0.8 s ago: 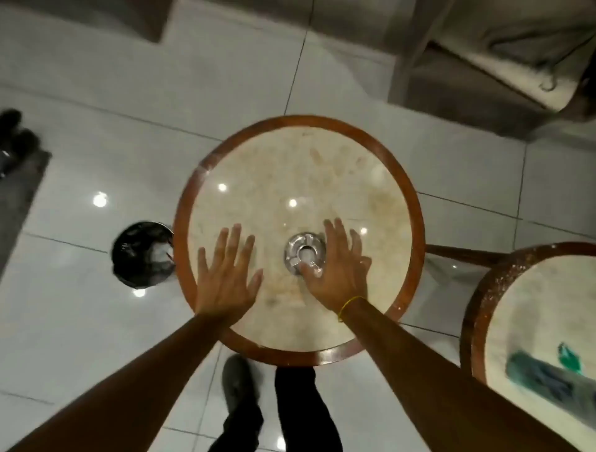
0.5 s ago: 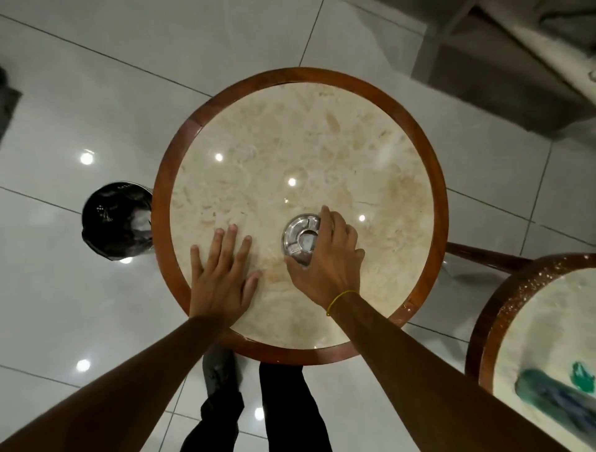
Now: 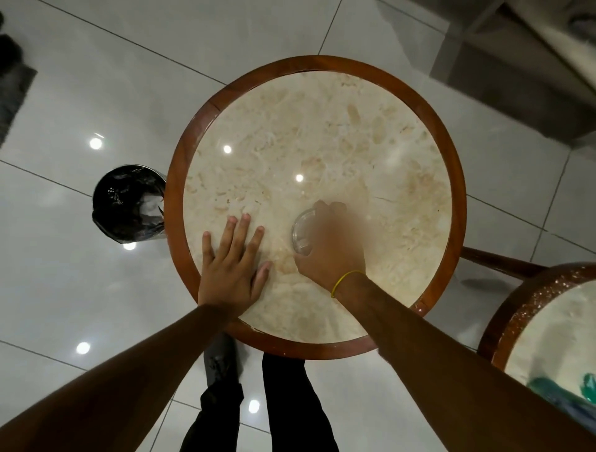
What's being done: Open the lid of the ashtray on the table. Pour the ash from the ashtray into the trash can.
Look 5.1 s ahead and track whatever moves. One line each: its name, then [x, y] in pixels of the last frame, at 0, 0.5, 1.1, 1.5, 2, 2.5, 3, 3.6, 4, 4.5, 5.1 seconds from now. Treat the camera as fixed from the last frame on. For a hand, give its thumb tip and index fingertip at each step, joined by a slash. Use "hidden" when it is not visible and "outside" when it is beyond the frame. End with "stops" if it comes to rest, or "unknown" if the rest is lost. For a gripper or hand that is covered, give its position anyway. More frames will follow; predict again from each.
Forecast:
ring-shaped metal ashtray lid: [315, 232] [356, 228] [384, 241] stops
round metal ashtray bowl: [315, 234] [315, 234] [315, 234] [315, 234] [303, 213] [130, 137] [85, 198] [99, 199] [92, 196] [82, 196] [86, 203]
right hand: [299, 256]/[319, 207] [323, 258]/[355, 206] [359, 259]/[394, 220] [347, 240]/[363, 215] [326, 208]/[317, 194] [149, 134]/[135, 125] [98, 195]/[86, 187] [112, 196]/[99, 187] [110, 193]/[97, 185] [102, 193]/[88, 185] [101, 196]/[88, 188]

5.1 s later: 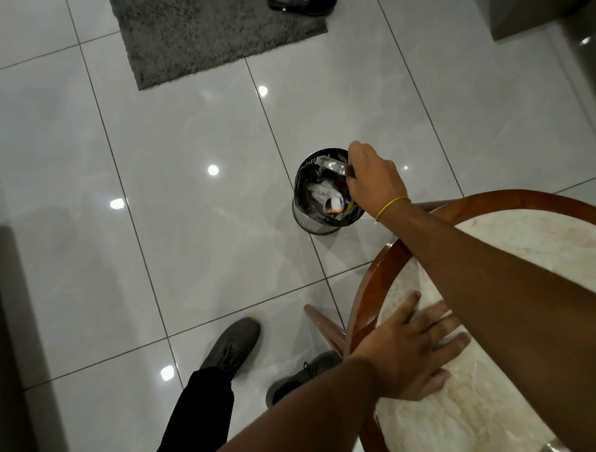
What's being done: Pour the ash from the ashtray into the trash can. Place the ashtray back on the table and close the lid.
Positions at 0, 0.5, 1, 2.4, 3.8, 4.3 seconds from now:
ring-shaped metal ashtray lid: [554, 448] [554, 448] [554, 448] [554, 448] outside [515, 402]
round metal ashtray bowl: [335, 167] [344, 165] [361, 170] [525, 409] [519, 409] [519, 409]
right hand: [354, 174]/[355, 161] [361, 172]/[363, 162] [375, 185]/[381, 173] [527, 434]/[522, 449] outside [509, 417]/[549, 388]

